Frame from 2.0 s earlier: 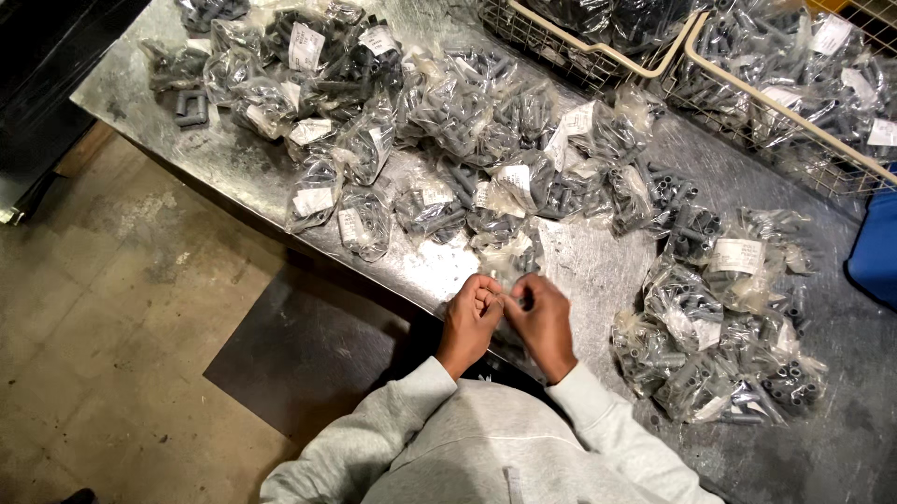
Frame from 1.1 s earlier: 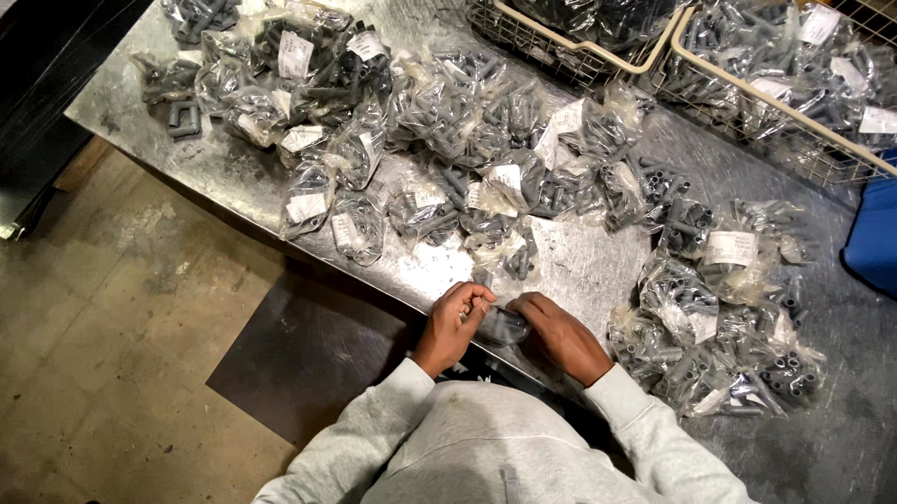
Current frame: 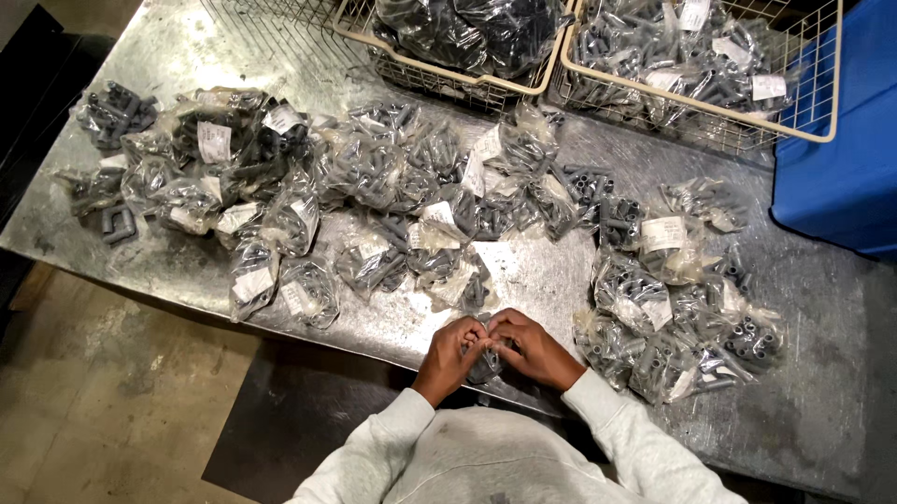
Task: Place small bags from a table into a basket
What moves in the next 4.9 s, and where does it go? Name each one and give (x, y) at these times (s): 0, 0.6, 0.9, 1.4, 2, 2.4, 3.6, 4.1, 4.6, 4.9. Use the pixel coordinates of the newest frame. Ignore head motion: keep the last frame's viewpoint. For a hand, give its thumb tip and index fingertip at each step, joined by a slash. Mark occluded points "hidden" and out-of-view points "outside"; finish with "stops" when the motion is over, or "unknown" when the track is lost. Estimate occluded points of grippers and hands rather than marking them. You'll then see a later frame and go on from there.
small clear bag of gray fittings: (484, 361) (511, 344) (628, 211) (745, 58) (758, 74) (758, 74) hidden hidden hidden hidden
labeled clear bag of gray fittings: (460, 216) (460, 216) (460, 216) (460, 216) (505, 234) (508, 259) (294, 2) hidden hidden hidden
labeled clear bag of gray fittings: (292, 218) (292, 218) (292, 218) (292, 218) (292, 218) (292, 218) hidden (293, 240) (317, 222) (328, 248)
left hand: (490, 342)/(486, 341) (507, 327)/(511, 319) (458, 288)/(458, 278) (469, 220)/(442, 185) (502, 210)/(497, 188) (465, 252)/(467, 245) (241, 100)/(191, 76) (325, 219)/(287, 191) (292, 210)/(287, 201) (269, 213)/(303, 211)
right hand: (492, 347)/(491, 346) (505, 328)/(501, 336) (663, 203)/(652, 193) (688, 96)/(686, 75) (544, 224)/(502, 224) (533, 261)/(523, 236) (361, 25)/(355, 23) (396, 174)/(388, 173) (381, 227)/(371, 231) (357, 232)/(350, 226)

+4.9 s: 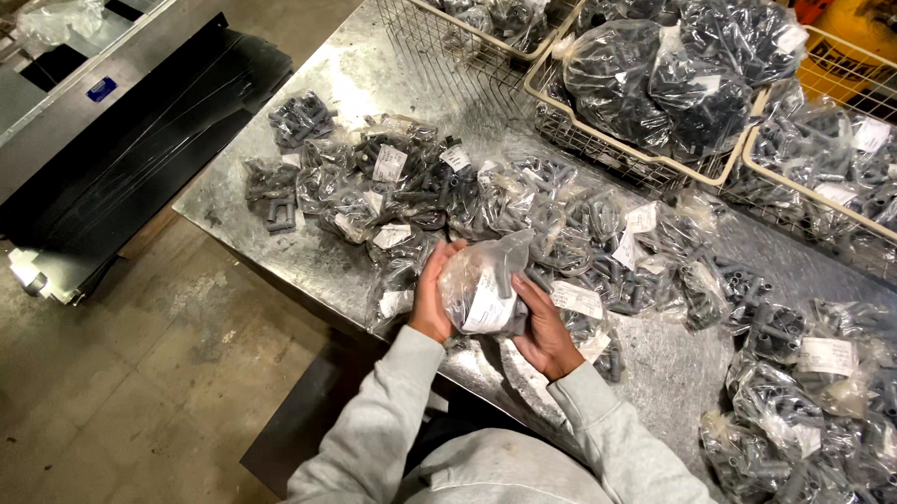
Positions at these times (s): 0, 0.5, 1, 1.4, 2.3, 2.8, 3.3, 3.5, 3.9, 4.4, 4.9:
labeled clear bag of gray fittings: (503, 322) (503, 322) (503, 322) (503, 322) (470, 329) (483, 338) (460, 293) (441, 285) (363, 74) hidden hidden
labeled clear bag of gray fittings: (394, 297) (394, 297) (394, 297) (394, 297) (394, 297) (394, 297) (394, 297) (394, 297) (394, 297) (394, 297) (343, 245)
left hand: (442, 243)/(467, 246) (439, 276)/(465, 275) (447, 258)/(447, 256) (385, 49)/(397, 37) (462, 330)/(459, 313) (444, 339)/(443, 325) (437, 304)/(441, 287) (419, 282)/(431, 271) (411, 109)/(408, 76) (408, 281)/(396, 294) (388, 267)/(394, 274)
right hand: (516, 278)/(504, 270) (540, 281)/(525, 265) (513, 271)/(497, 269) (635, 41)/(581, 53) (495, 322)/(487, 323) (506, 337)/(502, 319) (494, 303)/(493, 290) (477, 299)/(479, 283) (425, 77)/(426, 71) (431, 271)/(443, 265) (435, 277)/(434, 270)

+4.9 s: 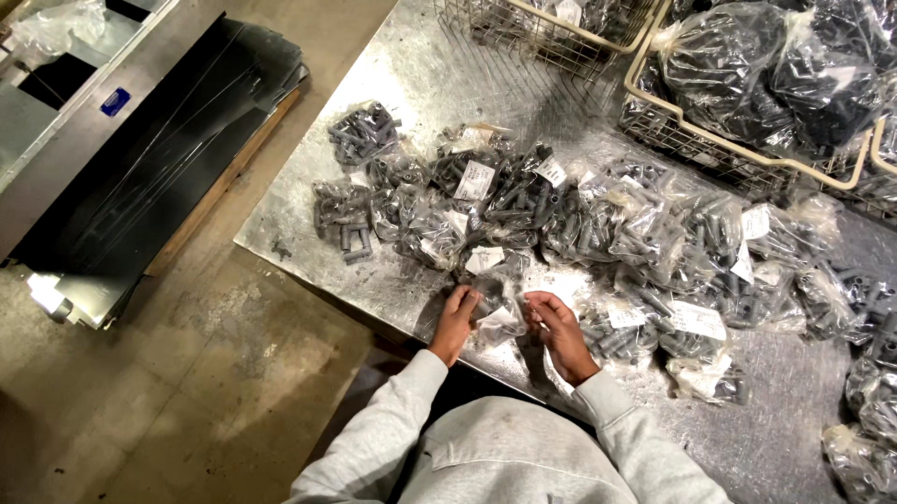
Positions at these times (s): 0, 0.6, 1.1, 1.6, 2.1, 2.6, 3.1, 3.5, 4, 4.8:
labeled clear bag of gray fittings: (496, 307) (494, 330) (598, 83) hidden hidden hidden hidden hidden hidden hidden
labeled clear bag of gray fittings: (491, 262) (491, 262) (501, 266) (509, 270) (523, 294) (528, 297) (507, 315) hidden hidden hidden
labeled clear bag of gray fittings: (432, 239) (432, 239) (432, 239) (432, 239) (432, 239) (432, 239) (432, 239) (432, 239) (437, 242) (490, 303)
left hand: (477, 293)/(481, 299) (483, 295)/(485, 298) (523, 81)/(524, 48) (505, 291)/(503, 243) (528, 288)/(517, 270) (505, 290)/(504, 283) (477, 300)/(474, 298) (443, 54)/(432, 35) (439, 247)/(433, 231) (464, 285)/(463, 288)
right hand: (533, 302)/(526, 294) (513, 308)/(511, 313) (687, 89)/(634, 60) (567, 251)/(558, 267) (545, 287)/(528, 289) (564, 286)/(551, 279) (538, 297)/(534, 302) (629, 17)/(624, 6) (493, 288)/(488, 286) (511, 275)/(510, 283)

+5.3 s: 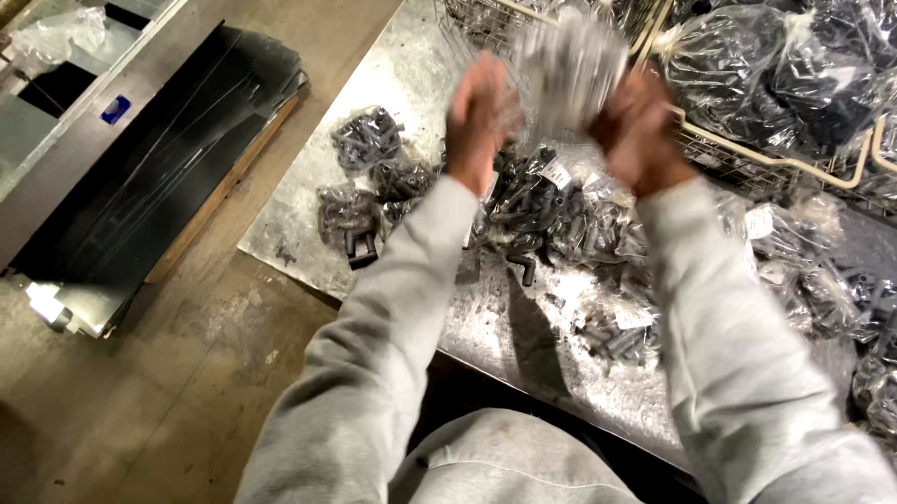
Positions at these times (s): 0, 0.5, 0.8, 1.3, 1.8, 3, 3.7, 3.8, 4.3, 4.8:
labeled clear bag of dark fittings: (533, 196) (533, 196) (542, 200) (543, 286) (662, 367) hidden hidden hidden hidden hidden
labeled clear bag of gray fittings: (701, 328) (701, 328) (701, 328) (701, 328) (701, 328) (676, 318) (734, 349) (739, 345) (664, 333) (530, 325)
left hand: (489, 79)/(479, 53) (516, 223)/(512, 208) (521, 215)/(520, 204) (516, 305)/(505, 279) (654, 363)/(644, 330) (683, 356)/(707, 329) (750, 350)/(735, 313) (744, 320)/(731, 302) (649, 322)/(648, 301) (506, 308)/(504, 302)
right hand: (644, 58)/(583, 62) (548, 303)/(539, 295) (561, 298)/(542, 291) (549, 315)/(552, 298) (689, 396)/(692, 365) (809, 397)/(809, 391) (738, 366)/(737, 349) (747, 363)/(748, 348) (678, 354)/(694, 350) (547, 325)/(557, 319)

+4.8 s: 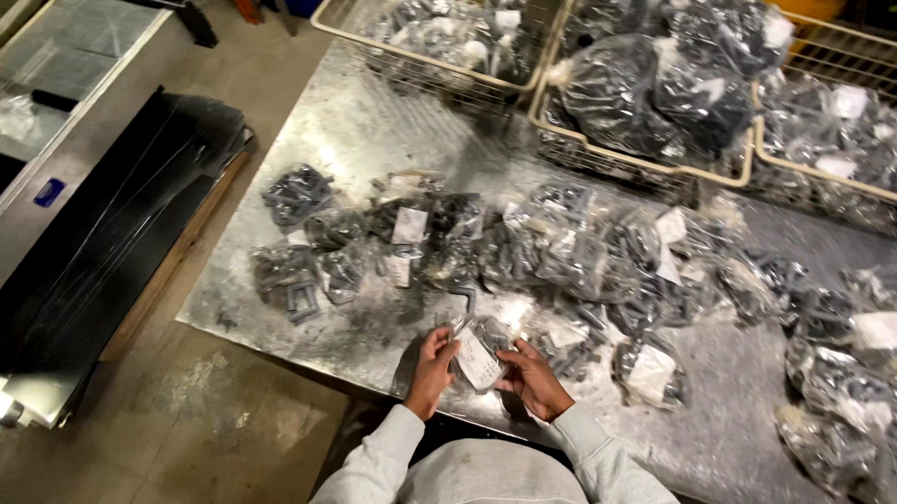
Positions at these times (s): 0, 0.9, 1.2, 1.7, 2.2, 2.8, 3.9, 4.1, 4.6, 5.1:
labeled clear bag of gray fittings: (401, 267) (401, 267) (410, 272) (404, 290) (405, 312) hidden hidden hidden hidden hidden
labeled clear bag of dark fittings: (406, 225) (406, 225) (406, 225) (406, 225) (406, 225) (406, 225) (435, 273) (451, 286) (581, 355) (658, 383)
left hand: (456, 340)/(455, 334) (417, 279)/(410, 251) (416, 268)/(410, 259) (406, 282)/(406, 282) (395, 297)/(393, 294) (412, 74)/(406, 55) (402, 253)/(415, 266) (429, 254)/(435, 282) (564, 334)/(568, 326) (664, 377)/(648, 364)
right hand: (497, 352)/(506, 344) (453, 229)/(453, 220) (442, 289)/(447, 283) (450, 290)/(441, 289) (458, 310)/(449, 303) (555, 70)/(550, 71) (451, 292)/(459, 278) (460, 297)/(465, 280) (593, 361)/(597, 348) (674, 383)/(671, 381)

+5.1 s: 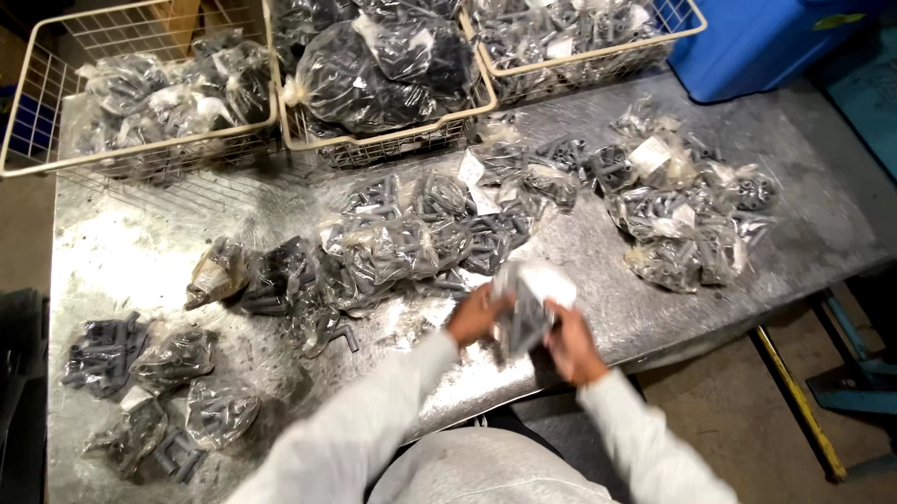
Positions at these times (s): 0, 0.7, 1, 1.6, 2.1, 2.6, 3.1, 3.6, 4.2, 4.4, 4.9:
labeled clear bag of gray fittings: (525, 296) (524, 296) (526, 303) (473, 310) (382, 387) (169, 132) hidden hidden hidden hidden hidden
labeled clear bag of gray elbow fittings: (311, 323) (311, 323) (311, 323) (311, 323) (311, 323) (311, 323) (338, 310) (297, 346) (307, 370) (305, 375) (321, 402)
left hand: (528, 300)/(518, 294) (517, 285)/(500, 274) (520, 309)/(504, 286) (452, 315)/(449, 300) (352, 399)/(353, 385) (125, 205)/(84, 176) (344, 328)/(330, 303) (253, 335)/(268, 319) (261, 370)/(276, 363) (257, 376)/(274, 368) (279, 400)/(298, 387)
right hand: (542, 296)/(540, 296) (543, 275)/(550, 265) (531, 313)/(543, 313) (491, 328)/(491, 296) (406, 391)/(394, 369) (252, 161)/(260, 125) (371, 306)/(376, 298) (356, 315)/(344, 311) (370, 339)/(362, 329) (366, 348)/(356, 333) (366, 371)/(353, 355)

